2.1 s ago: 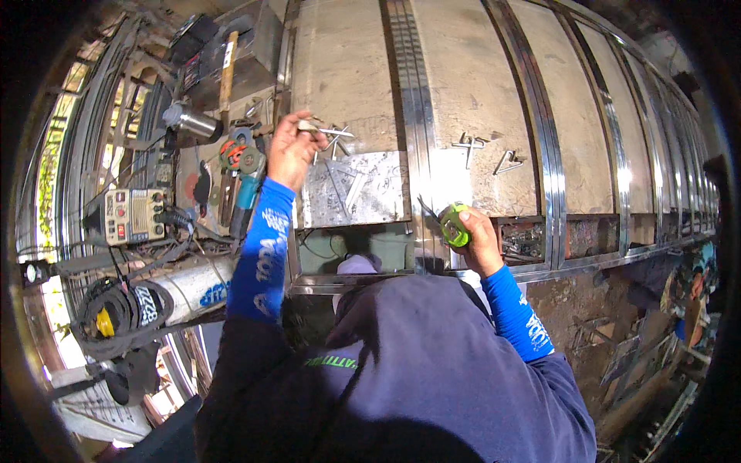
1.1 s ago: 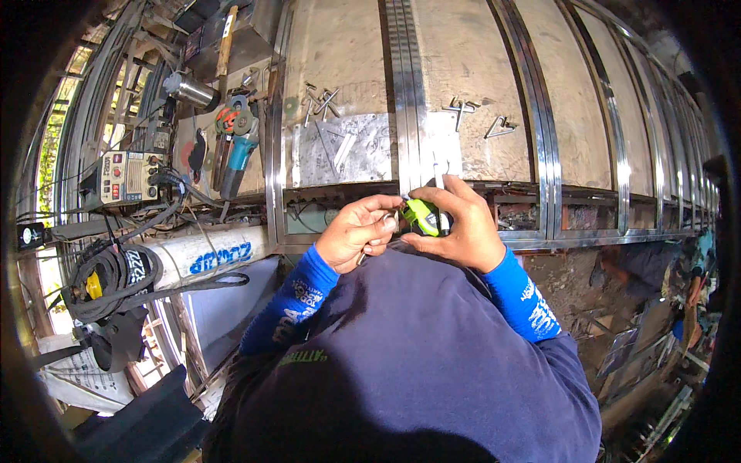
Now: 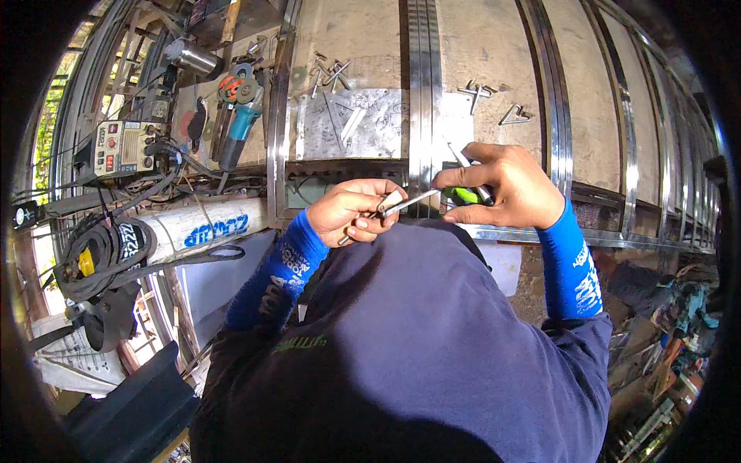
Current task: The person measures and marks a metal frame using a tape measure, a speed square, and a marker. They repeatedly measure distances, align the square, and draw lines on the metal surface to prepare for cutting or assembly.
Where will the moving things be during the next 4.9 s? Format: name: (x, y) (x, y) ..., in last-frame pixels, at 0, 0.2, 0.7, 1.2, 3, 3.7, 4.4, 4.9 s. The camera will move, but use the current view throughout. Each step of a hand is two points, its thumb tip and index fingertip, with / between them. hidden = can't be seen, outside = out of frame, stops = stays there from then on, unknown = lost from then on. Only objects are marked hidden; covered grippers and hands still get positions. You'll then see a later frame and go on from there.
green tape measure: (468, 194) (462, 194) (460, 192) (439, 206) (432, 243) stops
white marker pen: (464, 163) (454, 156) (457, 156) (442, 162) (438, 287) (438, 279) stops
small steel hinge with pin: (382, 208) (384, 215) (392, 207) (397, 210) (387, 242) stops
left hand: (382, 204)/(400, 199) (390, 203)/(406, 203) (391, 213)/(404, 209) (396, 218)/(415, 209) (375, 253)/(400, 237) stops
right hand: (459, 221)/(447, 184) (453, 220)/(438, 181) (452, 215)/(439, 177) (432, 240)/(434, 184) (426, 288)/(441, 290) (425, 283)/(437, 282) (431, 284)/(430, 277) (427, 286)/(442, 282)

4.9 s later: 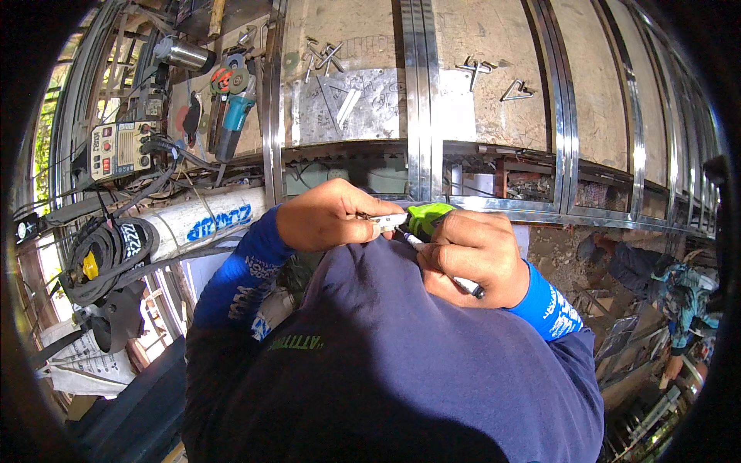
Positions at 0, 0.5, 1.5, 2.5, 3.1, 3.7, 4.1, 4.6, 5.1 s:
green tape measure: (428, 220) (428, 220) (412, 218) (369, 43) stops
white marker pen: (441, 264) (440, 262) hidden (377, 90) (374, 81) (371, 74) hidden hidden hidden
metal speed square: (339, 102) (339, 102) (339, 102) (339, 102) (339, 99) (342, 97) (353, 113) (415, 145) (374, 160)
small steel hinge with pin: (386, 221) (385, 222) (368, 219) (269, 201) (276, 172) (286, 197) (307, 142) (347, 132) (401, 121)
left hand: (374, 233)/(399, 217) (373, 235)/(400, 217) (362, 230)/(384, 210) (263, 200)/(269, 188) (267, 175)/(271, 155) (267, 201)/(277, 179) (294, 165)/(306, 121) (368, 207)/(392, 98) (402, 164)/(394, 117)
right hand: (426, 271)/(442, 267) (426, 266)/(443, 263) (401, 242)/(402, 204) (351, 119)/(366, 84) (351, 119)/(369, 92) (354, 98)/(369, 82) (379, 132)/(388, 126) (462, 152)/(456, 142) (424, 163)/(418, 136)

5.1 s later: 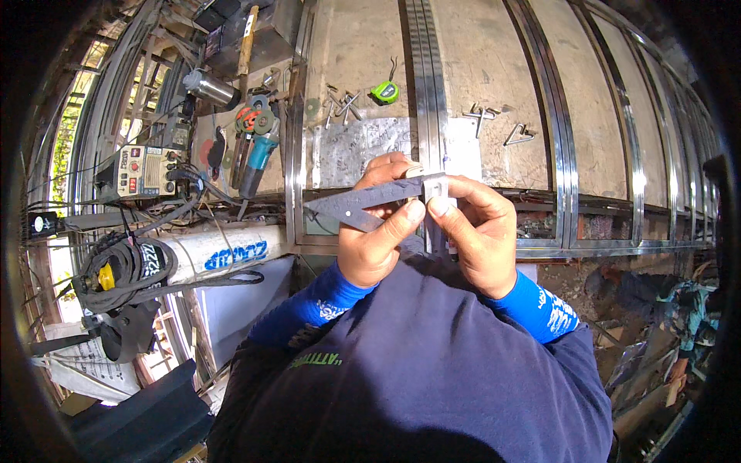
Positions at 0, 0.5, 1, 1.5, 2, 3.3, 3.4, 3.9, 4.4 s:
white marker pen: hidden hidden (450, 205) (451, 206) (448, 161) (435, 161) (436, 161) (446, 223) (503, 193)
small steel hinge with pin: (415, 172) (412, 167) (418, 167) (419, 168) (418, 164) (412, 164) (414, 164) (407, 169) (403, 189)
left hand: (415, 209)/(409, 169) (414, 199)/(410, 168) (418, 197)/(418, 169) (418, 192)/(417, 170) (422, 188)/(421, 169) (416, 187)/(411, 166) (415, 189)/(412, 163) (405, 184)/(403, 171) (400, 206)/(397, 190)
right hand: (433, 208)/(428, 185) (433, 199)/(430, 177) (434, 203)/(432, 173) (436, 203)/(432, 175) (432, 198)/(428, 167) (426, 198)/(420, 173) (426, 199)/(420, 174) (436, 191)/(431, 163) (487, 194)/(475, 184)

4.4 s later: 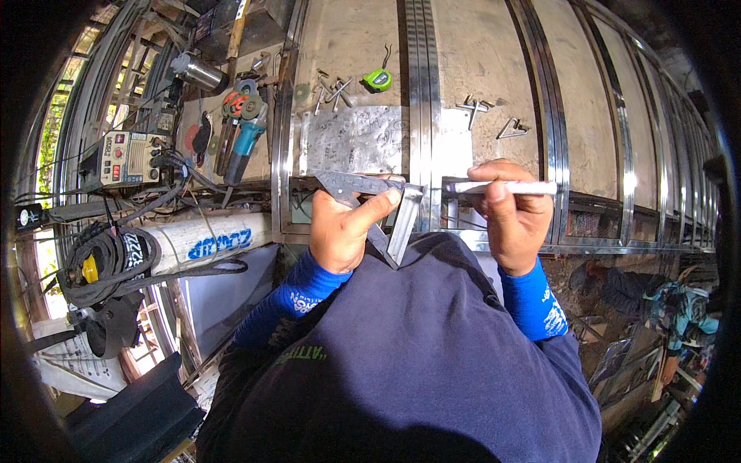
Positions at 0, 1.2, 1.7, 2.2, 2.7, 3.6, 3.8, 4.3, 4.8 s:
white marker pen: (501, 188) (474, 205) (481, 207) (472, 206) (480, 208) (476, 209) (499, 205) (417, 193) (501, 148)
metal speed square: (380, 206) (382, 210) (384, 210) (383, 210) (383, 208) (385, 209) (383, 209) (375, 206) (342, 223)
small steel hinge with pin: (396, 178) (399, 186) (404, 185) (403, 186) (401, 183) (404, 185) (400, 184) (389, 175) (512, 131)
left hand: (393, 196)/(390, 179) (397, 205)/(393, 197) (401, 205)/(397, 196) (400, 207)/(395, 197) (398, 203)/(395, 192) (400, 207)/(394, 199) (396, 204)/(393, 194) (374, 188)/(387, 179) (332, 196)/(334, 188)
right hand: (486, 188)/(473, 177) (442, 201)/(445, 193) (458, 204)/(462, 190) (443, 204)/(447, 194) (455, 204)/(459, 197) (451, 206)/(452, 198) (477, 200)/(477, 198) (396, 207)/(390, 204) (482, 149)/(483, 160)

